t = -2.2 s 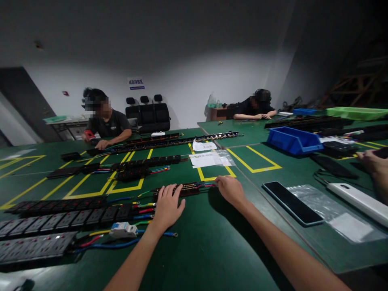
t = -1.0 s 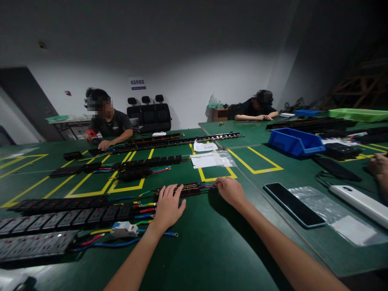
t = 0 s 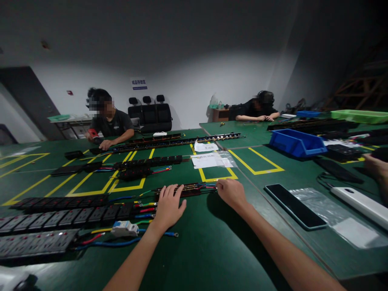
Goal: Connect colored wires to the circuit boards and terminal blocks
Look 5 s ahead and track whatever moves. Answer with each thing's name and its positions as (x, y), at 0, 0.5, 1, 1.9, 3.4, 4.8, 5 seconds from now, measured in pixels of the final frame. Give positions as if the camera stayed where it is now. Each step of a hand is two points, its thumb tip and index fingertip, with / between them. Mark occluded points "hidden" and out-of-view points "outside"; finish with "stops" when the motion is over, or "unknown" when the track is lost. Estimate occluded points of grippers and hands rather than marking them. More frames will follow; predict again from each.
right hand: (222, 184)/(219, 187) (221, 184)/(218, 187) (213, 189)/(215, 185) (212, 187)/(213, 183) (212, 185)/(216, 179) (217, 179)/(221, 188) (217, 178)/(220, 185)

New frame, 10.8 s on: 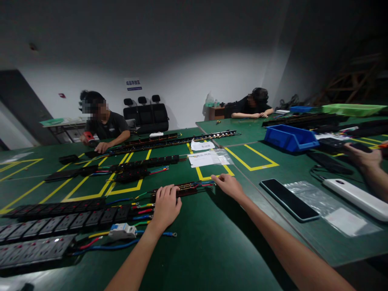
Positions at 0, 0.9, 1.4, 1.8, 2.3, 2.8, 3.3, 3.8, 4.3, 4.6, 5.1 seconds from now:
right hand: (213, 176)/(218, 185) (212, 176)/(215, 183) (212, 177)/(216, 182) (212, 177)/(216, 182) (212, 177)/(217, 183) (213, 177)/(217, 183) (212, 177)/(217, 183) (212, 176)/(217, 183) (206, 176)/(211, 182) (204, 177)/(210, 182) (203, 178)/(211, 182)

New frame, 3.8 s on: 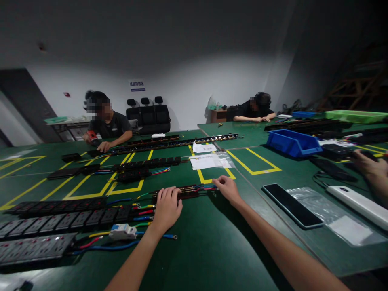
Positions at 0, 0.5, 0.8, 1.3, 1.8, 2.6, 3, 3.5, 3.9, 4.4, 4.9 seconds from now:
right hand: (214, 179)/(218, 186) (208, 178)/(213, 185) (205, 179)/(212, 185) (205, 181)/(212, 185) (208, 178)/(212, 185) (208, 181)/(213, 186) stops

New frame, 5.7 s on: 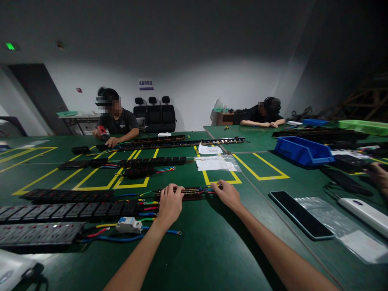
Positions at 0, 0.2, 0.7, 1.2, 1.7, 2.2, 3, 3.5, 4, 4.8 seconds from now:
dark red socket module with colored wires: (179, 194) (179, 194) (179, 194) (179, 194) (179, 194) (180, 194) (176, 188) (184, 191) (190, 192) (189, 192)
left hand: (182, 194)/(184, 190) (181, 194)/(180, 188) (179, 195)/(177, 193) (179, 195)/(180, 194) (179, 195)/(181, 190) (180, 194)/(183, 187) (177, 194)/(181, 192) (182, 195)/(184, 185) (189, 198)/(188, 189) (189, 197)/(188, 189)
right hand: (213, 183)/(216, 189) (213, 184)/(216, 188) (212, 184)/(216, 189) (212, 184)/(216, 188) (212, 183)/(215, 188) (213, 181)/(216, 188) (215, 177)/(215, 185) (221, 183)/(218, 182) (227, 183)/(223, 182) (230, 182)/(232, 175)

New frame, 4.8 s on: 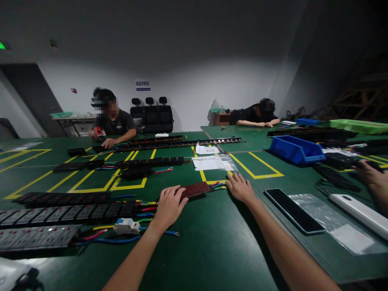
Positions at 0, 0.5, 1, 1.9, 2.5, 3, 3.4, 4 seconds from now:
dark red socket module with colored wires: (186, 192) (188, 190) (178, 177) (135, 181) (121, 183) stops
black socket module with colored wires: (137, 173) (137, 173) (137, 173) (137, 173) (137, 173) (139, 169) (160, 166) (176, 185)
left hand: (186, 197)/(185, 189) (191, 198)/(190, 186) (176, 185)/(183, 171) (133, 189)/(141, 178) (120, 185)/(128, 177) (146, 176)/(150, 167) (162, 172)/(171, 163) (181, 193)/(188, 180)

